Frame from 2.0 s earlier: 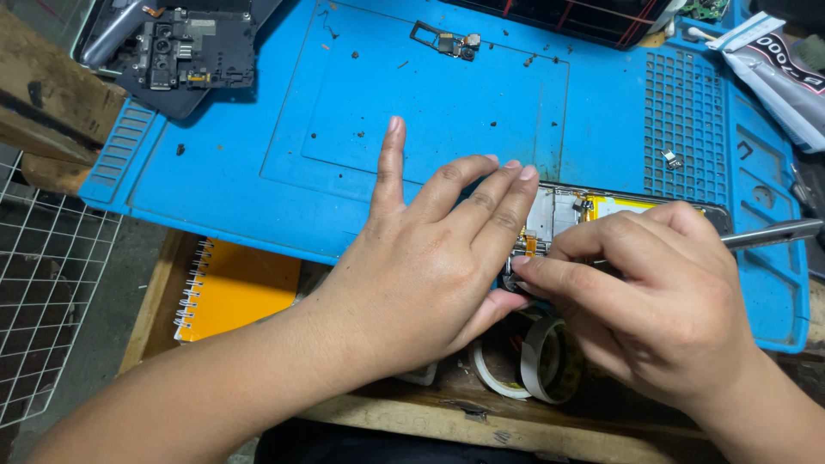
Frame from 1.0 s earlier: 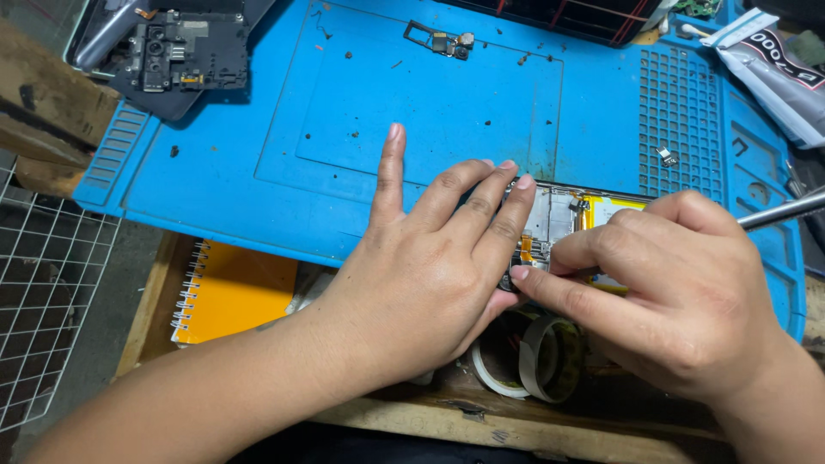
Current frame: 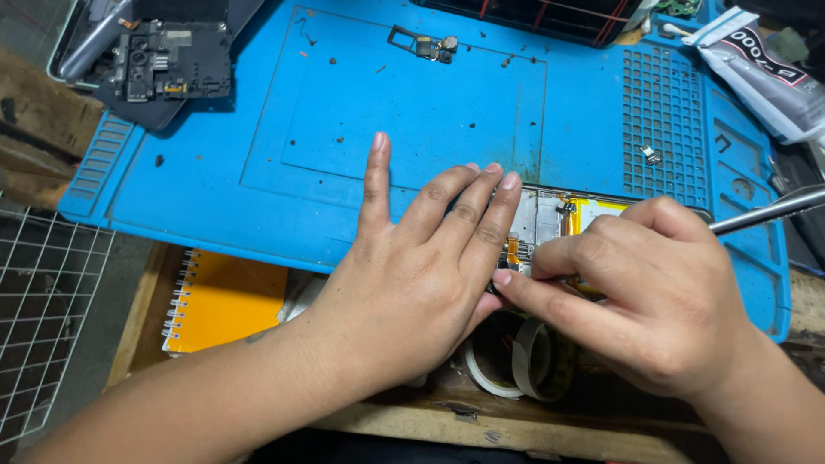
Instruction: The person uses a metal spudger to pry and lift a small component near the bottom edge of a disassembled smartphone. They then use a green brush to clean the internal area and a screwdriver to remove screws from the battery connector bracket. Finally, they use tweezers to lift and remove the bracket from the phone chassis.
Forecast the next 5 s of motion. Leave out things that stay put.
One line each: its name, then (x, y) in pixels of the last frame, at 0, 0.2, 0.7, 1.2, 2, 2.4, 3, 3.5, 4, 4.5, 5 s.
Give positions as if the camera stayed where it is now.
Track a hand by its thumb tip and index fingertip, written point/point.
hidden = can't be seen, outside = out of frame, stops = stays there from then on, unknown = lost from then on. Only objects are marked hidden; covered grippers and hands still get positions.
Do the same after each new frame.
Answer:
opened smartphone with yellow-edged battery: (583, 223) (582, 223) (586, 225) (591, 226) (597, 234) (600, 236) (599, 243) (606, 244) (602, 226) (607, 244) (611, 244)
metal tweezers: (735, 223) (742, 220) (761, 213) (756, 239) (741, 263) (744, 284) (749, 324) (747, 335) (792, 263) (806, 250) (791, 272)
left hand: (498, 304)/(504, 181) (502, 306)/(503, 183) (503, 306)/(504, 181) (505, 304)/(507, 178) (502, 303)/(505, 176) (499, 302)/(500, 172) (497, 303)/(500, 172) (496, 298)/(503, 169) (510, 307)/(499, 164) (504, 316)/(524, 161) (506, 313)/(518, 159)
right hand: (536, 305)/(513, 277) (540, 312)/(521, 284) (565, 308)/(530, 279) (555, 307)/(519, 276) (544, 308)/(514, 281) (538, 313)/(512, 280) (534, 316)/(505, 275) (536, 309)/(504, 266) (570, 268)/(572, 243) (619, 330)/(576, 288) (590, 327)/(555, 285)

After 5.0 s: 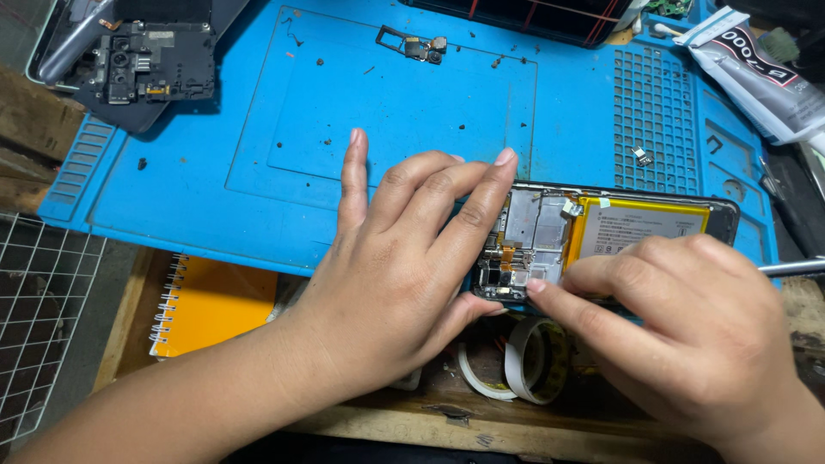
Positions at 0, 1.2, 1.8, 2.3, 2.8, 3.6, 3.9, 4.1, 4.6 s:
metal tweezers: (779, 269) (724, 299) (730, 287) (731, 285) (723, 288) (749, 297) (740, 299) (730, 280) (738, 269)
left hand: (495, 314)/(503, 157) (494, 302)/(506, 162) (488, 301)/(502, 160) (488, 304)/(497, 159) (484, 298)/(499, 159) (484, 304)/(502, 164) (477, 304)/(504, 164) (477, 307)/(507, 167) (475, 313)/(507, 172)
right hand: (579, 326)/(543, 284) (528, 311)/(498, 279) (533, 326)/(497, 286) (533, 326)/(506, 278) (527, 324)/(489, 285) (524, 329)/(491, 301) (515, 328)/(497, 301) (520, 341)/(506, 310) (525, 339)/(524, 314)

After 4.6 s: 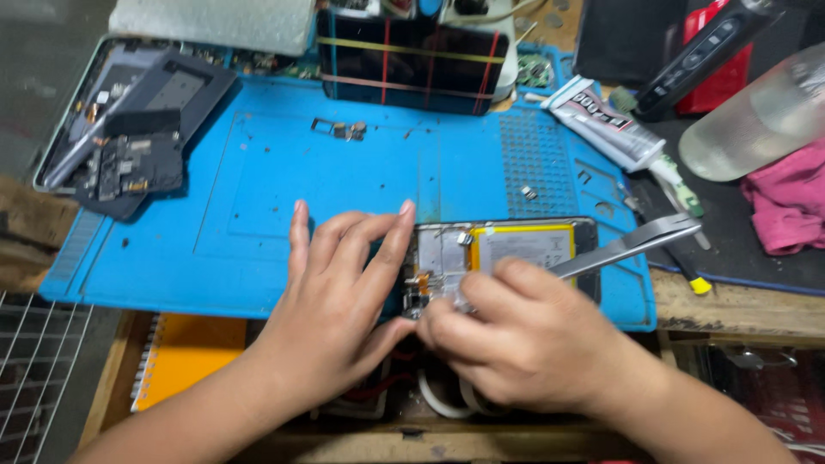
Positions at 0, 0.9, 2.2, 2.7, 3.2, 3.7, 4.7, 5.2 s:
opened smartphone with yellow-edged battery: (496, 258) (485, 263) (480, 254) (461, 260) (504, 265) (501, 277) (402, 169) (388, 171)
metal tweezers: (583, 263) hidden (572, 257) hidden hidden hidden (570, 268) (567, 273)
left hand: (406, 328)/(403, 207) (419, 336)/(398, 203) (422, 333)/(407, 221) (417, 332)/(403, 213) (430, 312)/(426, 225) (438, 346)/(440, 243) (379, 255)/(368, 196) (386, 281)/(357, 178)
right hand: (442, 342)/(436, 320) (525, 304)/(555, 268) (466, 324)/(440, 292) (487, 315)/(476, 249) (532, 260)/(579, 174) (586, 289)/(526, 243) (444, 288)/(437, 262) (453, 296)/(430, 272)

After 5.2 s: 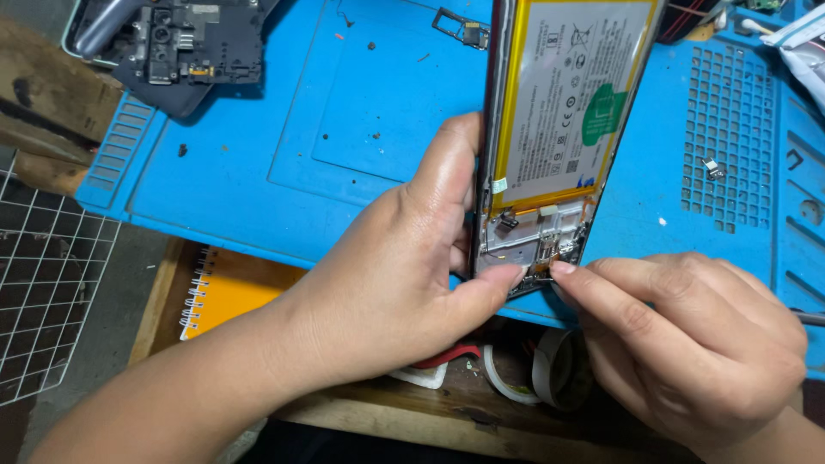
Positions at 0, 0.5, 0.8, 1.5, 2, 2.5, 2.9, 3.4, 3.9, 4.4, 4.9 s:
opened smartphone with yellow-edged battery: (559, 119) (557, 124) (562, 127) (559, 131) stops
left hand: (519, 271)/(506, 121) (511, 273)/(488, 106) (512, 272)/(490, 108) (509, 273)/(489, 114) stops
right hand: (585, 297)/(569, 264) (596, 301)/(570, 260) (604, 305)/(568, 261) (602, 294)/(563, 260) (603, 301)/(561, 254) (596, 311)/(553, 256) (591, 300)/(554, 253) (604, 321)/(556, 276) (588, 323)/(550, 275) (590, 325)/(551, 277) (620, 317)/(590, 280)

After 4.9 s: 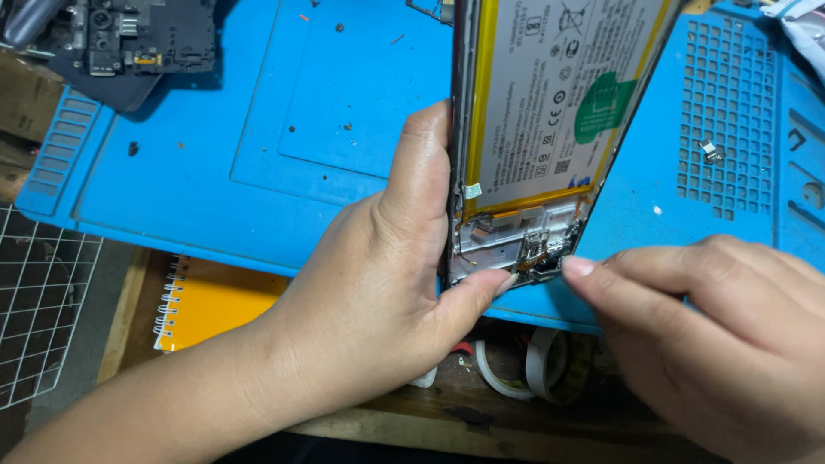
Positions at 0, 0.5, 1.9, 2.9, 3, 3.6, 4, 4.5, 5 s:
opened smartphone with yellow-edged battery: (548, 113) (552, 111) (556, 113) (551, 114) (556, 117) (565, 118) (570, 123) (568, 121) (566, 118)
right hand: (616, 308)/(583, 273) (599, 330)/(554, 278) (606, 353)/(550, 279) (593, 310)/(554, 270) (619, 322)/(562, 269) (606, 288)/(574, 254) (585, 270)/(565, 245) (607, 279)/(593, 248) (606, 306)/(586, 274)

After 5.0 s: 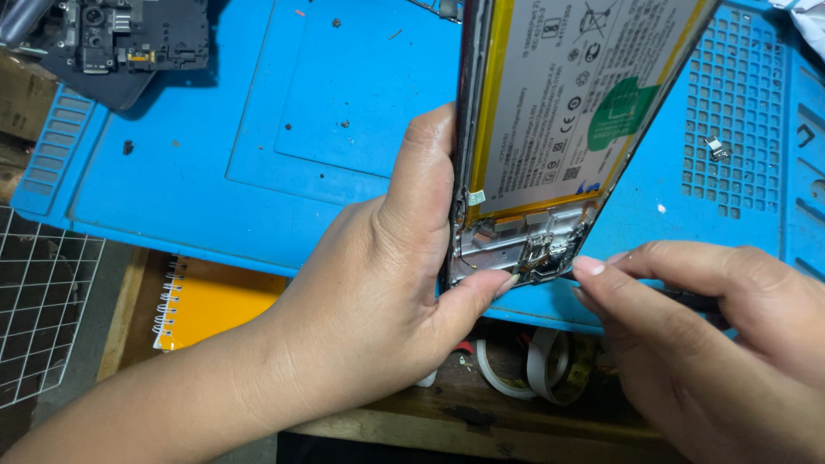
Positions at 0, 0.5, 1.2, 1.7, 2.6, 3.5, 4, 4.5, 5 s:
metal tweezers: (681, 295) hidden hidden hidden (653, 314) (640, 318) (633, 321) (631, 322) hidden
left hand: (503, 286)/(460, 92) (504, 282)/(467, 95) (503, 284)/(462, 95) (498, 282)/(461, 95) (501, 283)/(457, 92) (487, 274)/(464, 85) (483, 270)/(474, 85) (474, 272)/(468, 93) (482, 266)/(468, 90)
right hand: (605, 306)/(584, 275) (605, 322)/(562, 275) (594, 324)/(558, 278) (601, 337)/(544, 274) (602, 325)/(558, 277) (584, 324)/(541, 280) (593, 339)/(545, 288) (593, 340)/(540, 281) (573, 315)/(539, 279)

